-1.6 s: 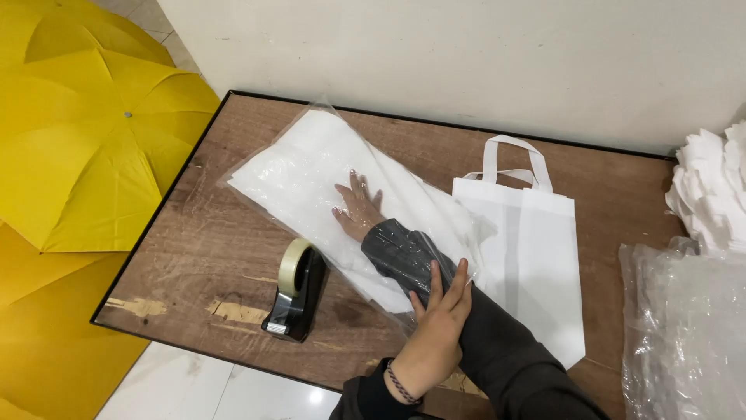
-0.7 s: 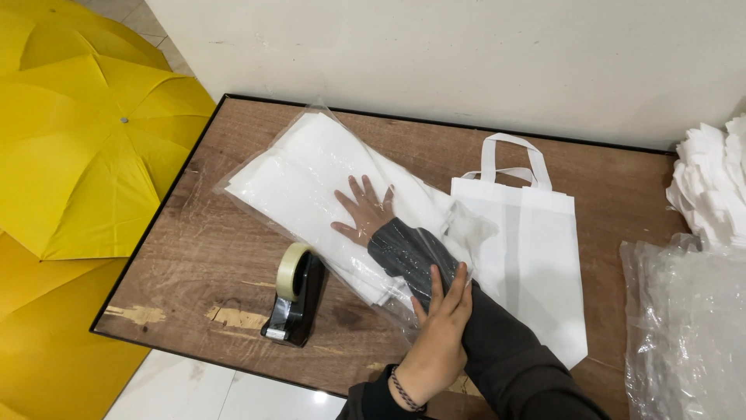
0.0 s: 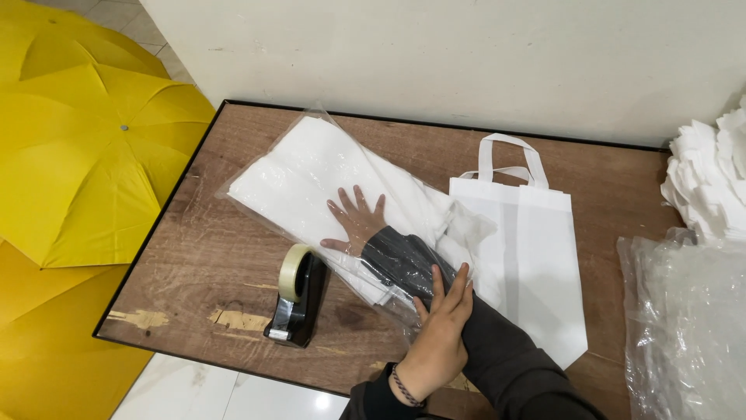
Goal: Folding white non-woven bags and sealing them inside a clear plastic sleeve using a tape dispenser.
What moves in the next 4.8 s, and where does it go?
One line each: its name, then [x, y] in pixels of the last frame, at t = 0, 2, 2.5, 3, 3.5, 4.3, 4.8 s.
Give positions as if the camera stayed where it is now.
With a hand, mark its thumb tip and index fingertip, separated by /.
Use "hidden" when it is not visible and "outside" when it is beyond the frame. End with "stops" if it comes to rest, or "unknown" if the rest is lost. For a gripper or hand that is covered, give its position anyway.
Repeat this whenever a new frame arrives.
clear plastic sleeve of white bags: [344, 210] [355, 212] [371, 217] [375, 220] [368, 222] stops
white non-woven tote bag: [525, 262] [525, 262] [514, 280] [556, 301] [622, 373] [548, 372] [539, 361]
left hand: [443, 337]/[475, 282] [450, 326]/[470, 263] [447, 319]/[465, 260] [443, 316]/[465, 260] [444, 313]/[463, 257] [441, 311]/[465, 260] [445, 315]/[457, 262]
right hand: [322, 243]/[330, 201] [422, 280]/[411, 254] [545, 276]/[594, 262] [615, 300]/[624, 278] [703, 403]/[718, 366] [600, 340]/[603, 317] [605, 347]/[604, 319]

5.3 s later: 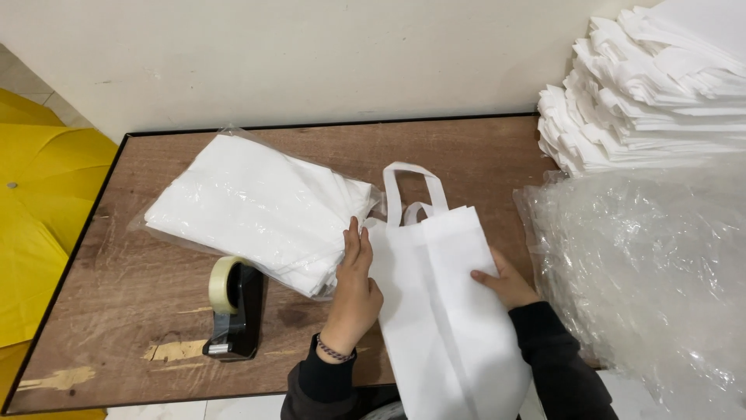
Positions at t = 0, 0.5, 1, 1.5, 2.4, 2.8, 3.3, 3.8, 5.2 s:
white non-woven tote bag: [449, 313] [426, 321] [420, 327] [385, 301] [358, 254] [305, 217] [310, 232] [322, 249] [287, 218]
left hand: [364, 283]/[363, 231] [366, 287]/[370, 234] [365, 284]/[368, 232] [357, 298]/[379, 230] [375, 302]/[384, 242] [374, 304]/[383, 243] [362, 303]/[385, 241] [366, 308]/[396, 248] [381, 313]/[421, 269]
right hand: [467, 275]/[473, 247] [425, 268]/[423, 242] [378, 255]/[374, 239] [341, 231]/[364, 238] [313, 260]/[300, 236] [266, 223]/[267, 202] [321, 246]/[267, 214] [344, 232]/[337, 238] [246, 223]/[246, 193]

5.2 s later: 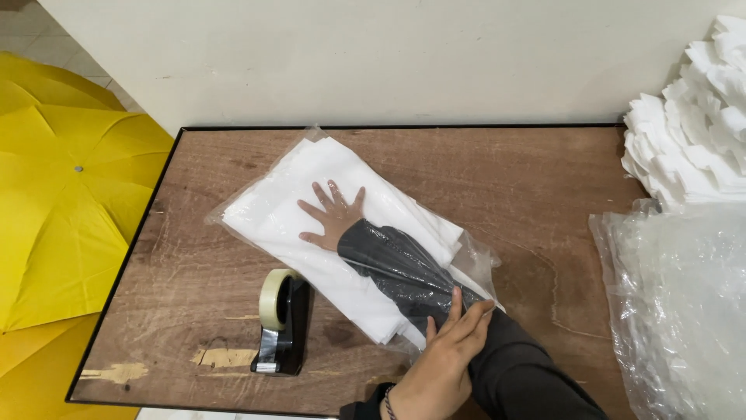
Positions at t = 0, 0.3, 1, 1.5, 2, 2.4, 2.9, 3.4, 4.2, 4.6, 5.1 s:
clear plastic sleeve of white bags: [347, 239] [385, 235] [427, 234] [434, 236] [440, 231] [502, 218] [524, 222] [528, 231] [527, 233] [513, 231] [509, 229]
white non-woven tote bag: [347, 239] [381, 237] [418, 227] hidden hidden hidden hidden hidden hidden hidden hidden
left hand: [448, 359]/[498, 315] [456, 374]/[518, 339] [473, 394]/[519, 364] [429, 376]/[438, 342] [420, 258]/[379, 254] [462, 235]/[435, 219] [463, 356]/[472, 284] [444, 336]/[467, 319] [459, 367]/[463, 349] [461, 372]/[483, 349] [464, 355]/[473, 339]
right hand: [300, 235]/[300, 201] [326, 205]/[335, 176] [404, 255]/[412, 221] [569, 382]/[555, 353] [528, 277]/[529, 275] [585, 288]/[581, 285] [563, 339]/[564, 308] [586, 334]/[612, 317] [584, 387]/[559, 369] [555, 370]/[529, 349] [554, 359]/[539, 343]

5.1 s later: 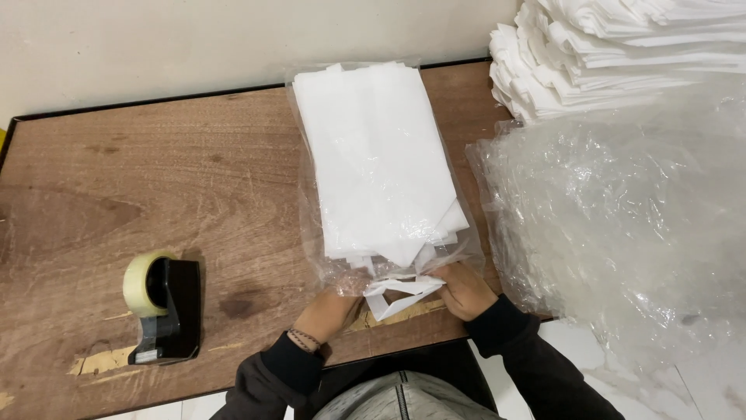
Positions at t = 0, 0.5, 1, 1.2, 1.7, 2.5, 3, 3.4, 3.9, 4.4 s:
clear plastic sleeve of white bags: [379, 169] [378, 169] [375, 167] [375, 166] [374, 162] [370, 152] stops
left hand: [365, 300]/[372, 284] [377, 294]/[365, 287] [378, 291]/[373, 276] [376, 290]/[373, 266] [368, 286]/[372, 268] [366, 258]/[359, 241] [363, 249]/[360, 227] [369, 242]/[363, 230] [375, 242]/[364, 228] [373, 242]/[369, 231]
right hand: [439, 284]/[426, 273] [429, 273]/[422, 265] [427, 268]/[413, 257] [426, 266]/[414, 257] [429, 256]/[421, 247] [425, 228]/[420, 222] [421, 228]/[417, 219] [412, 233]/[409, 221] [417, 228]/[416, 222] [415, 215]/[418, 214]

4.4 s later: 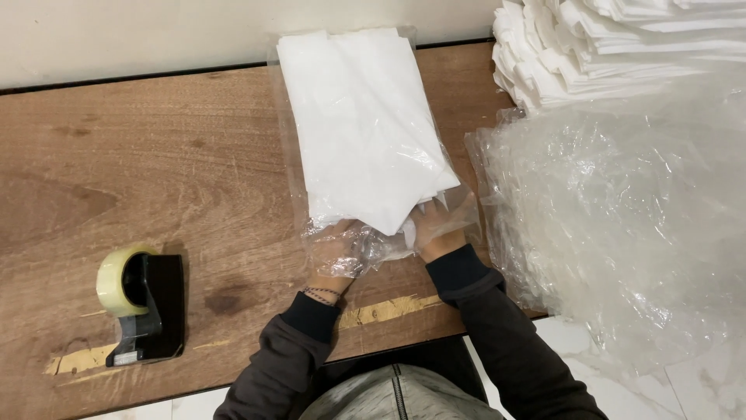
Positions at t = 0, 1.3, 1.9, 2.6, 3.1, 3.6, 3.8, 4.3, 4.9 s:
clear plastic sleeve of white bags: [364, 142] [364, 141] [364, 141] [365, 143] [363, 145] [362, 142] [361, 143] [359, 144] [344, 152]
left hand: [369, 239]/[364, 226] [368, 231]/[356, 223] [360, 252]/[357, 234] [361, 242]/[359, 229] [357, 242]/[354, 231] [358, 241]/[350, 226] [353, 247]/[348, 229] [359, 258]/[347, 235] [356, 267]/[330, 239]
right hand: [413, 210]/[415, 209] [405, 223]/[413, 207] [405, 233]/[415, 216] [407, 219]/[419, 211] [408, 236]/[409, 222] [412, 230]/[406, 212] [410, 238]/[404, 215] [401, 223]/[403, 215] [400, 223]/[399, 222]

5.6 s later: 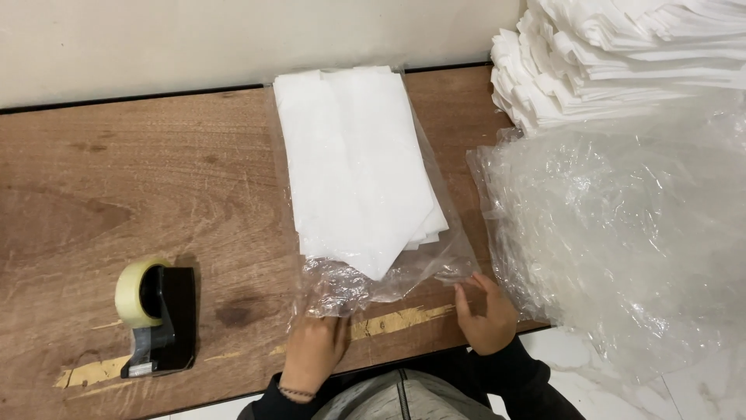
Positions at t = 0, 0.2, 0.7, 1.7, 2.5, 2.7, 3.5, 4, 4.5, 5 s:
left hand: [348, 314]/[348, 305] [349, 314]/[337, 313] [328, 300]/[348, 259] [410, 264]/[419, 257] [434, 277]/[426, 270] [427, 277]/[425, 272] [422, 267]/[414, 270] [377, 277]/[384, 274] [381, 265]/[388, 262] [368, 290]/[374, 280]
right hand: [458, 286]/[474, 273] [453, 273]/[475, 264] [461, 265]/[457, 263] [451, 259]/[447, 259] [434, 263]/[446, 266] [439, 260]/[442, 266] [441, 262]/[444, 267] [467, 312]/[475, 315] [450, 284]/[440, 269] [469, 269]/[465, 264]

